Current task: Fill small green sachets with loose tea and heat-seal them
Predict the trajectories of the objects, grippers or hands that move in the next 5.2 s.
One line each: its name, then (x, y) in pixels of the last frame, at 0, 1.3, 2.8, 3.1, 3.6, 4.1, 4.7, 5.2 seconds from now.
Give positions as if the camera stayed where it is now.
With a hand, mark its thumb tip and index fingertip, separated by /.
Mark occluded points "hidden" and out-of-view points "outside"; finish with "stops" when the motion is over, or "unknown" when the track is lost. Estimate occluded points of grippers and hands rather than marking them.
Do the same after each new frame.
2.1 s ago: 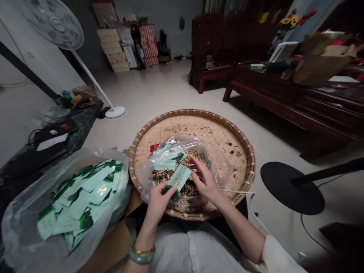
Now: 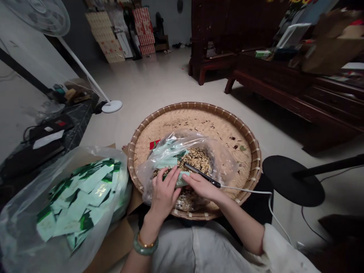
small green sachet: (180, 179) (159, 180) (177, 178) (175, 179) (174, 181) (168, 178) (173, 178) (172, 182)
left hand: (178, 186)/(179, 170) (163, 181)/(157, 171) (177, 183)/(175, 170) (176, 183)/(174, 169) (177, 183)/(175, 169) (170, 181)/(166, 169) (173, 183)/(171, 169) (173, 184)/(172, 171)
right hand: (182, 175)/(180, 184) (179, 184)/(173, 173) (192, 174)/(187, 169) (184, 176)/(175, 168) (175, 173)/(171, 164) (187, 191)/(181, 177) (187, 173)/(184, 169) (179, 184)/(174, 169)

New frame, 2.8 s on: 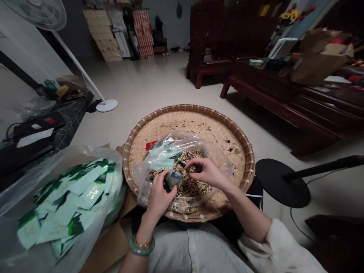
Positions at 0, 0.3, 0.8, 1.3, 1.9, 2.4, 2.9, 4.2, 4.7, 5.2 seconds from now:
small green sachet: (173, 180) (171, 181) (171, 183) (165, 179) (169, 180) (169, 183) (169, 182) (167, 186) (176, 186) (180, 196)
left hand: (173, 185)/(171, 171) (172, 185)/(171, 171) (173, 185)/(172, 171) (166, 183)/(163, 170) (169, 185)/(168, 171) (170, 186)/(168, 172) (169, 187)/(169, 173) (171, 188)/(168, 176) (180, 196)/(178, 186) (182, 202)/(182, 196)
right hand: (189, 176)/(184, 171) (181, 178)/(172, 169) (172, 174)/(168, 165) (183, 193)/(177, 178) (184, 175)/(181, 170) (176, 186)/(171, 171) (185, 170)/(183, 170) (189, 178)/(186, 178) (181, 178)/(179, 177) (178, 176)/(184, 183)

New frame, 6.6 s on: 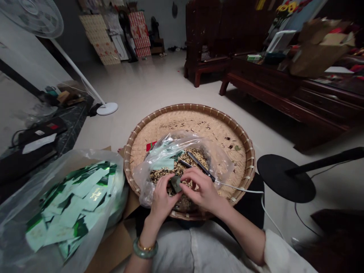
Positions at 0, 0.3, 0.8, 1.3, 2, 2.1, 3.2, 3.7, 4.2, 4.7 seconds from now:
left hand: (178, 188)/(174, 175) (179, 188)/(175, 177) (179, 187)/(174, 176) (179, 188)/(177, 178) (178, 189)/(177, 178) (177, 189)/(174, 178) (170, 187)/(167, 176) (175, 186)/(172, 174) stops
right hand: (182, 183)/(181, 181) (185, 183)/(179, 177) (186, 187)/(180, 179) (185, 183)/(182, 186) (185, 181)/(179, 180) (195, 170)/(187, 169) (187, 179)/(182, 179) (199, 163)/(193, 159) (200, 161)/(195, 159) (181, 176)/(171, 176)

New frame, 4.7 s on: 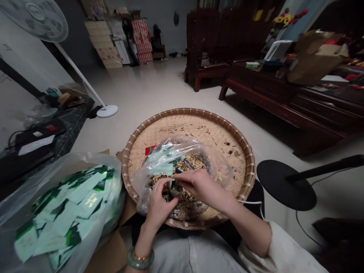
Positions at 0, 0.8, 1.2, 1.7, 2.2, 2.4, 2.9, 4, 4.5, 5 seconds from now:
small green sachet: (172, 189) (172, 191) (178, 191) (180, 194) (182, 193) (181, 189) (177, 199) (168, 194) (176, 194) (176, 194)
left hand: (175, 193)/(172, 180) (174, 197)/(171, 183) (177, 196)/(171, 181) (178, 188)/(178, 192) (185, 194)/(183, 188) (187, 198)/(184, 187) (175, 200)/(180, 191) (169, 199)/(171, 189) (180, 205)/(179, 191) (180, 202)/(179, 189)
right hand: (180, 183)/(170, 183) (183, 193)/(181, 183) (186, 188)/(178, 177) (182, 184)/(183, 184) (180, 187)/(188, 192) (181, 185)/(182, 184) (190, 204)/(184, 202) (191, 189)/(185, 184) (181, 180)/(179, 184) (176, 187)/(177, 190)

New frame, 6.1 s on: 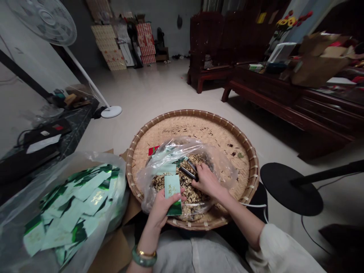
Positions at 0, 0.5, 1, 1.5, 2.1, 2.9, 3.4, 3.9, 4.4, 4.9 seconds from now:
small green sachet: (173, 194) (178, 197) (182, 202) (182, 203) (181, 203) (181, 198) (183, 207) hidden hidden hidden
small green sachet: (165, 168) (165, 168) (165, 168) (165, 168) (165, 168) (165, 168) (165, 168) (163, 168) (177, 175) (185, 195)
black corded heat sealer: (192, 173) (192, 179) (191, 182) (190, 181) (191, 181) (203, 184) stops
left hand: (184, 193)/(180, 188) (189, 199)/(185, 191) (183, 187)/(188, 191) (183, 187)/(187, 193) (181, 187)/(183, 196) (181, 188)/(186, 195) (185, 193)/(187, 204) (129, 198)/(143, 183) (161, 181)/(170, 181) (179, 189)/(183, 184)
right hand: (195, 180)/(194, 168) (192, 184)/(188, 176) (189, 187)/(185, 185) (189, 189)/(185, 185) (189, 188)/(187, 186) (193, 175)/(193, 175) (181, 179)/(190, 189) (173, 170)/(173, 166) (191, 177)/(185, 177) (198, 188)/(197, 187)

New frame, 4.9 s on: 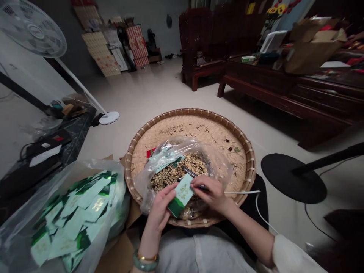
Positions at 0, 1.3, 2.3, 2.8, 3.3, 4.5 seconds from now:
small green sachet: (181, 195) (177, 186) (183, 193) (170, 191) (156, 190) (157, 190)
left hand: (175, 189)/(179, 184) (174, 191)/(178, 189) (180, 201)/(180, 182) (173, 196)/(168, 182) (163, 193)/(155, 184) (164, 193)/(156, 183)
right hand: (194, 187)/(192, 186) (188, 185)/(186, 186) (183, 191)/(179, 197) (204, 172)/(195, 164) (200, 170)/(196, 170) (184, 197)/(176, 189)

